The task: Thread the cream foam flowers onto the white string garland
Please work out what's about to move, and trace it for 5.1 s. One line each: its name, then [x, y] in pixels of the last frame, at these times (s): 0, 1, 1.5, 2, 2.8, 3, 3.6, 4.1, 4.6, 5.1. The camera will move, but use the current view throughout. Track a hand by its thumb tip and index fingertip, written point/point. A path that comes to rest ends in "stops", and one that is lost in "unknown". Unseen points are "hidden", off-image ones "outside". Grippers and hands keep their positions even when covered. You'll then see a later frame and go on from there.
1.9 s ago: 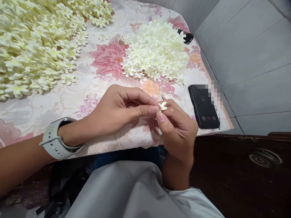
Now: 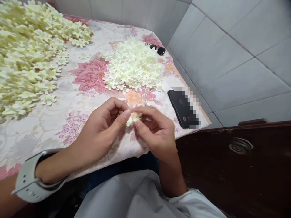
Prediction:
cream foam flower: [133, 119] [141, 127] [141, 121] [141, 116] [135, 116] [134, 119] [132, 127] [131, 124] [131, 125] [132, 126]
left hand: [141, 115]/[130, 116] [141, 122]/[133, 119] [135, 79]/[138, 63] unknown
right hand: [134, 123]/[132, 111] [128, 128]/[136, 125] [136, 127]/[131, 128] [142, 118]/[143, 113] [126, 132]/[136, 121] [126, 132]/[135, 122] [130, 131]/[133, 128] [132, 126]/[130, 125] [132, 129]/[131, 129] [132, 130]/[131, 128]

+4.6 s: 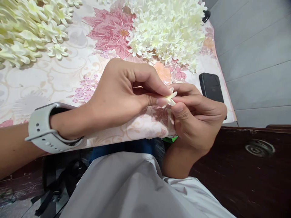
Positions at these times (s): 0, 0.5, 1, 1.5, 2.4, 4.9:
cream foam flower: [170, 99] [170, 100] [170, 100] [170, 102] [171, 95] [129, 61]
left hand: [173, 101]/[171, 99] [169, 103]/[170, 101] [165, 100]/[168, 105] [167, 102]/[171, 103] [170, 98]/[171, 96] [142, 62]/[145, 62]
right hand: [170, 104]/[166, 103] [169, 105]/[167, 103] [168, 106]/[172, 101] [168, 107]/[171, 103] [169, 98]/[170, 99] [224, 120]/[237, 104]

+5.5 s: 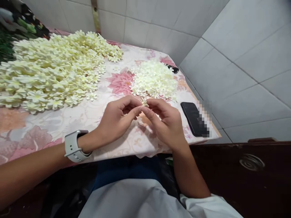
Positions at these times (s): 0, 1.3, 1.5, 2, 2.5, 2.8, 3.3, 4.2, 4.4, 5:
cream foam flower: [145, 104] [144, 111] [144, 112] [143, 113] [143, 113] [143, 114] [143, 115] [141, 114] [141, 114] [141, 111]
left hand: [151, 110]/[147, 110] [143, 110]/[143, 110] [144, 111]/[144, 110] [144, 111]/[144, 110] [141, 111]/[142, 112] [141, 113]/[143, 113] [144, 113]/[141, 115] [146, 113]/[138, 114] [146, 113]/[139, 115] [148, 117]/[141, 112]
right hand: [141, 111]/[141, 106] [143, 118]/[142, 113] [142, 120]/[142, 115] [142, 120]/[142, 114] [141, 120]/[141, 115] [141, 121]/[142, 115] [142, 122]/[142, 116] [142, 121]/[141, 114] [143, 121]/[142, 115] [144, 113]/[141, 112]

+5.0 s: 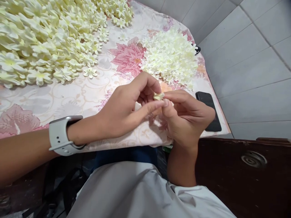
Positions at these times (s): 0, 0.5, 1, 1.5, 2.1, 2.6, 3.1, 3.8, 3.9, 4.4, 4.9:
cream foam flower: [159, 97] [159, 92] [159, 90] [154, 79] [170, 79] [171, 83] [167, 85] [164, 80] [163, 82] [162, 84] [165, 87]
left hand: [170, 107]/[158, 99] [162, 97]/[161, 92] [149, 89]/[162, 92] [154, 78]/[162, 79] [168, 83]/[190, 80] [163, 90]/[181, 81] [169, 89]/[180, 82] [183, 97]/[179, 77] [179, 97]/[178, 82] [175, 90]/[178, 83] [176, 96]/[176, 85]
right hand: [161, 101]/[158, 99] [159, 98]/[154, 98] [162, 92]/[157, 96] [154, 84]/[153, 83] [159, 95]/[171, 74] [160, 96]/[172, 81] [154, 97]/[166, 84] [149, 96]/[162, 85] [152, 94]/[163, 90] [155, 101]/[165, 86] [154, 105]/[165, 92]

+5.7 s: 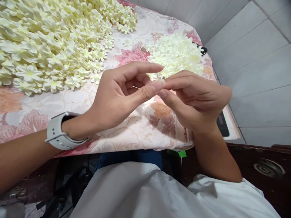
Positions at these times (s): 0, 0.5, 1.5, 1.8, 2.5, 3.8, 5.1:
cream foam flower: [160, 82] [153, 81] [161, 88] [159, 83] [158, 94] [156, 85] [135, 98]
left hand: [177, 93]/[166, 75] [174, 86]/[148, 80] [179, 89]/[158, 82] [177, 93]/[159, 88] [152, 96]/[148, 97] [155, 90]/[152, 95] unknown
right hand: [148, 105]/[157, 91] [146, 99]/[150, 89] [153, 99]/[160, 99] [153, 94]/[162, 96] [159, 98]/[164, 102] [153, 90]/[160, 97] unknown

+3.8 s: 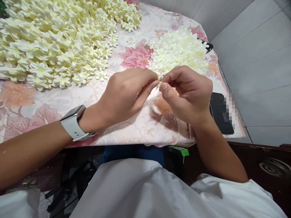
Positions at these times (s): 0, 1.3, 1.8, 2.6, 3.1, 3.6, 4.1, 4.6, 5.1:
cream foam flower: [160, 82] [138, 96] [138, 96] [142, 93] [144, 92] [152, 93] [154, 90] stops

